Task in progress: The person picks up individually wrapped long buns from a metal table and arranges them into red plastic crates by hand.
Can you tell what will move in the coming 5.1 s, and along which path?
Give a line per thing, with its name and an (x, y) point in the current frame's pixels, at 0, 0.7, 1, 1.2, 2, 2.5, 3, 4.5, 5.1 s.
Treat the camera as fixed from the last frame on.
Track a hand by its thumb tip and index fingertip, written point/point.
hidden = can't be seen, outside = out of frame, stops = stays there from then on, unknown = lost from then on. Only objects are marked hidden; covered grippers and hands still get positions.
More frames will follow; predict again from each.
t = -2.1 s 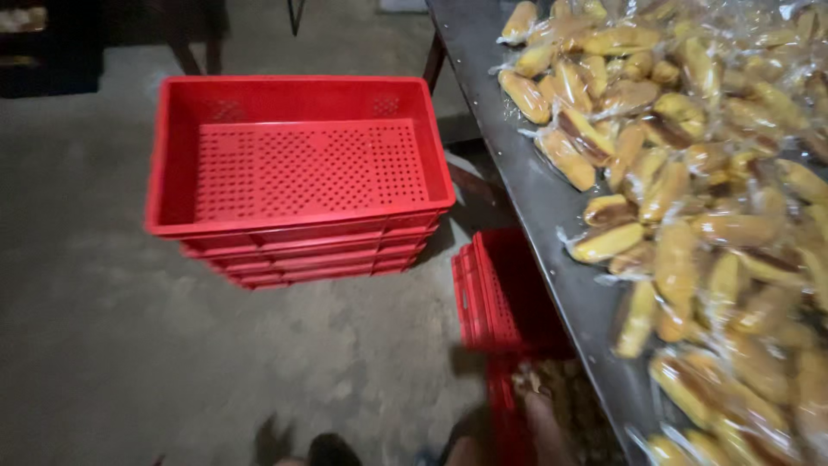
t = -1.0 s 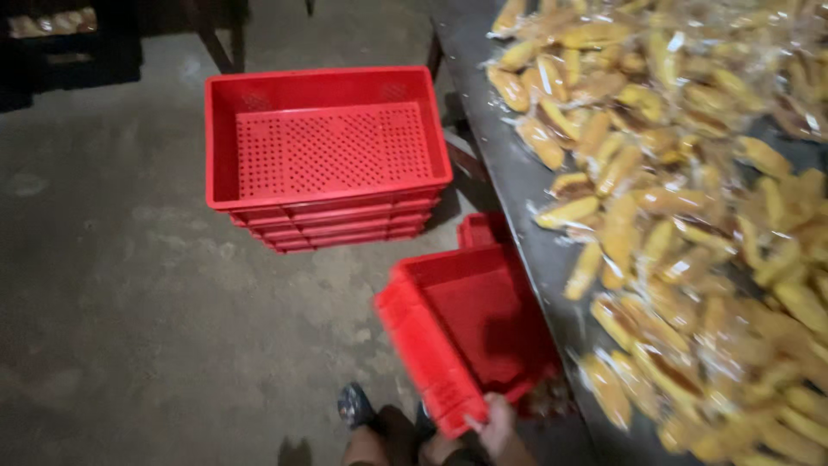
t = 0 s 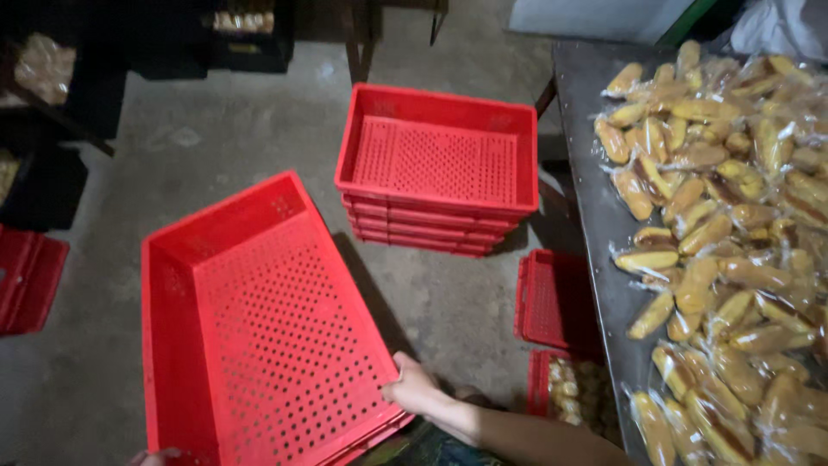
red perforated plastic crate: (274, 339) (393, 104) (415, 79) (420, 69) (406, 45) (432, 34) (436, 51) (414, 57) (414, 57)
bunch of wrapped buns: hidden hidden hidden hidden hidden hidden hidden (570, 223) (624, 183)
bunch of wrapped buns: hidden hidden hidden hidden hidden hidden hidden (636, 248) (612, 229)
left hand: (181, 412)/(178, 412) (297, 144)/(296, 145) (333, 106)/(326, 104) (348, 94)/(338, 93) (368, 107)/(356, 117) (360, 117)/(351, 115) (403, 134)/(404, 122) (570, 209)/(571, 217) (641, 181)/(630, 174)
right hand: (388, 393)/(386, 373) (472, 186)/(471, 177) (480, 159)/(481, 153) (479, 149)/(485, 149) (440, 248)/(453, 248) (436, 234)/(443, 241) (412, 300)/(419, 310) (665, 251)/(680, 225) (595, 229)/(615, 223)

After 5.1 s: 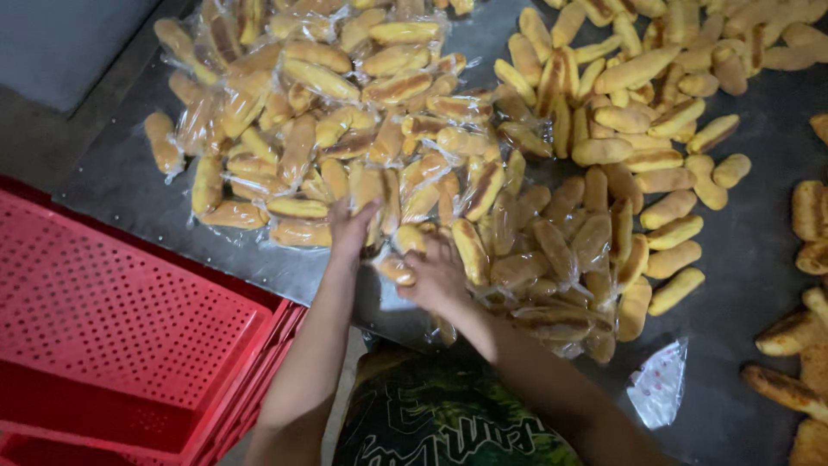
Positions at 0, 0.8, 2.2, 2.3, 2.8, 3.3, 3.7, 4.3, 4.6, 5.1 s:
bunch of wrapped buns: (366, 214) (380, 204) (377, 247) (371, 246) (384, 215) (268, 313) (201, 416) (171, 437) (188, 434) (190, 428)
bunch of wrapped buns: (411, 255) (444, 250) (426, 219) (427, 214) (420, 186) (300, 269) (199, 369) (219, 393) (216, 395) (215, 387)
left hand: (373, 203)/(359, 192) (397, 236)/(360, 187) (397, 280)/(370, 229) (389, 264)/(349, 221) (387, 195)/(374, 187) (273, 316)/(265, 284) (200, 407)/(193, 402) (201, 431)/(180, 415) (201, 426)/(199, 427) (203, 416)/(194, 409)
right hand: (403, 292)/(407, 259) (449, 269)/(447, 259) (442, 229)/(426, 228) (444, 223)/(424, 223) (437, 193)/(419, 192) (331, 266)/(312, 269) (212, 374)/(202, 351) (207, 403)/(209, 391) (219, 403)/(221, 387) (219, 403)/(218, 381)

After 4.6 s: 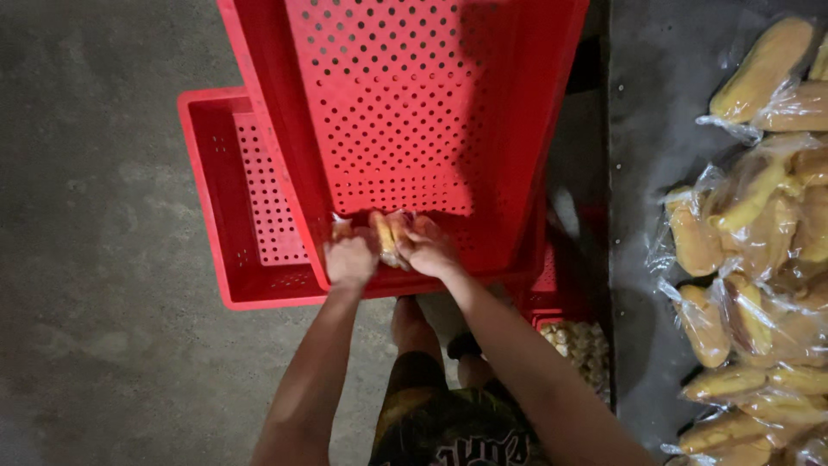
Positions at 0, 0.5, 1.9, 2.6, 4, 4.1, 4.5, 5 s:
bunch of wrapped buns: (356, 238) (361, 235) (343, 209) stops
bunch of wrapped buns: (404, 236) (417, 239) (381, 204) stops
bunch of wrapped buns: hidden hidden (663, 231) (703, 154) (419, 212) (425, 212) (438, 210) (440, 213)
bunch of wrapped buns: hidden hidden (714, 280) (745, 271) (490, 284) (491, 262) (482, 312) (487, 292)
left hand: (373, 247)/(363, 237) (383, 243)/(373, 220) (647, 241)/(661, 215) (703, 190)/(688, 119) (438, 234)/(438, 209) (442, 232)/(439, 203) (450, 226)/(454, 199) (421, 205)/(405, 181)
right hand: (397, 244)/(402, 224) (406, 252)/(414, 225) (695, 302)/(736, 287) (710, 278)/(780, 271) (485, 307)/(504, 270) (482, 283)/(497, 254) (481, 316)/(483, 299) (475, 300)/(484, 273)

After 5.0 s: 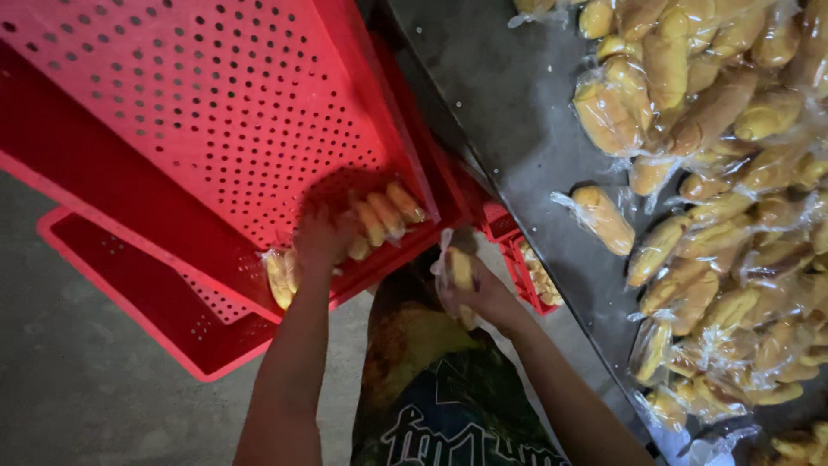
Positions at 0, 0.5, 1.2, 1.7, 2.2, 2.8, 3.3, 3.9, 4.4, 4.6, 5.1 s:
bunch of wrapped buns: (384, 215) (382, 215) (396, 180) stops
bunch of wrapped buns: (458, 278) (413, 210) hidden hidden hidden hidden hidden hidden hidden hidden hidden
bunch of wrapped buns: (612, 109) (612, 109) (612, 109) (620, 79) (589, 135) (602, 212) (640, 243) (314, 215) stops
bunch of wrapped buns: hidden hidden (585, 177) (610, 268) (614, 193) (676, 254) (691, 272) (367, 202) (367, 182) stops
left hand: (360, 220)/(334, 204) (369, 185)/(352, 172) (407, 163)/(396, 138) (601, 81)/(644, 36) (571, 174)/(610, 87) (621, 216)/(618, 211) (657, 264)/(660, 235) (325, 208)/(310, 196) (334, 204)/(307, 190) (334, 200)/(307, 185) (349, 203)/(312, 185)
right hand: (449, 296)/(449, 259) (427, 249)/(437, 218) (595, 218)/(637, 180) (654, 294)/(635, 251) (621, 219)/(623, 220) (692, 277)/(694, 268) (733, 310)/(716, 265) (368, 206)/(375, 189) (356, 226)/(356, 192) (357, 205)/(354, 172) (339, 190)/(342, 163)

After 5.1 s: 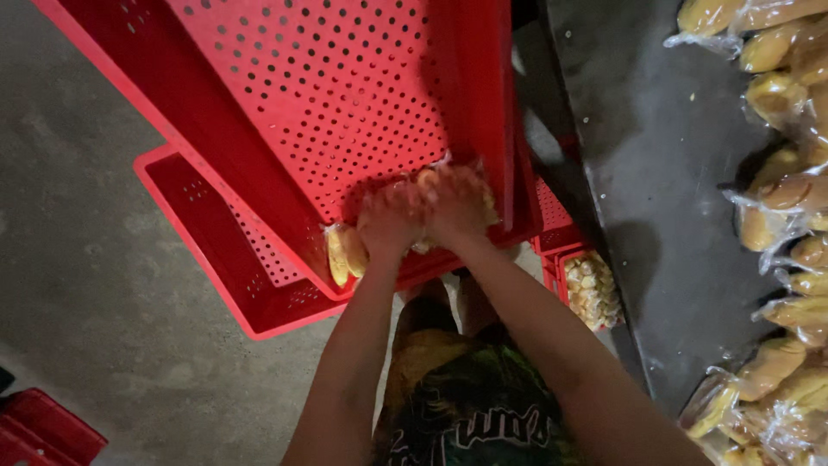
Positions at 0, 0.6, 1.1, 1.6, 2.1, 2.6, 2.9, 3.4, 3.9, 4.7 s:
bunch of wrapped buns: (388, 207) (420, 203) (412, 212) (412, 212) (412, 212) (412, 212) (412, 212) (412, 212) (412, 212) hidden
bunch of wrapped buns: (448, 189) (469, 201) (469, 201) (469, 201) (469, 201) (469, 201) (469, 201) (469, 201) (469, 201) hidden
bunch of wrapped buns: hidden hidden (752, 365) (724, 323) (736, 299) (570, 261) (493, 271) (326, 216) (341, 235) (366, 231)
bunch of wrapped buns: hidden hidden outside outside outside outside outside (724, 338) (612, 365) (461, 209)
left hand: (427, 210)/(393, 184) (438, 228)/(420, 195) (722, 323)/(747, 297) (724, 345)/(751, 313) (772, 313)/(770, 301) (584, 262)/(602, 252) (489, 279)/(511, 243) (334, 220)/(311, 193) (358, 231)/(342, 204) (444, 192)/(439, 175)
right hand: (423, 197)/(430, 171) (506, 307)/(510, 287) (733, 385)/(783, 394) outside (765, 344)/(778, 329) outside outside (755, 360)/(732, 323) (625, 385)/(628, 340) (516, 296)/(528, 266)

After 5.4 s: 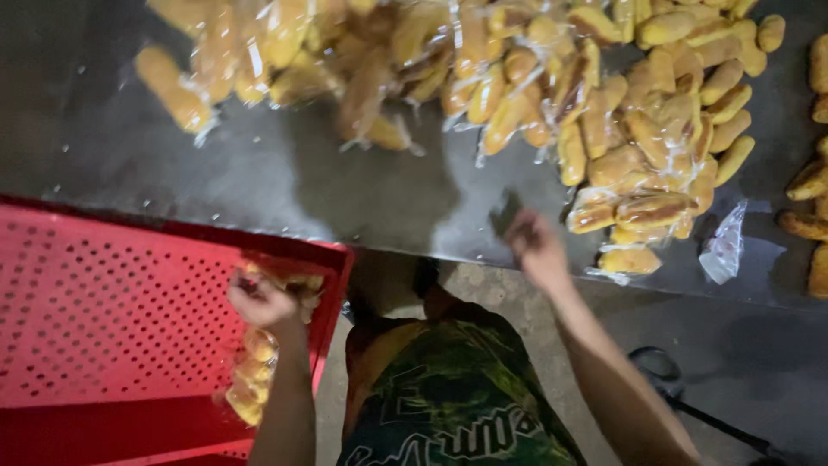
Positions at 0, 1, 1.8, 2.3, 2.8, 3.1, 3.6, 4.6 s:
bunch of wrapped buns: (492, 110) (526, 71) (487, 90) (412, 272) (218, 354) (234, 363) (247, 361) (228, 350)
bunch of wrapped buns: hidden (582, 37) (553, 89) (463, 244) (242, 310) (250, 320) (262, 315) (241, 304)
wrapped long bun: (364, 97) (364, 97) (364, 97) (364, 97) (364, 97) (364, 97) (364, 97) (387, 55)
left hand: (267, 269)/(252, 266) (541, 114)/(508, 69) (509, 92)/(465, 90) (410, 281)/(398, 249) (225, 346)/(200, 345) (242, 339)/(235, 335) (271, 344)/(252, 336) (291, 274)/(254, 266)
right hand: (518, 230)/(515, 217) (581, 65)/(575, 49) (553, 91)/(540, 90) (468, 247)/(455, 238) (243, 334)/(238, 278) (249, 342)/(245, 303) (264, 339)/(253, 313) (391, 107)/(408, 63)

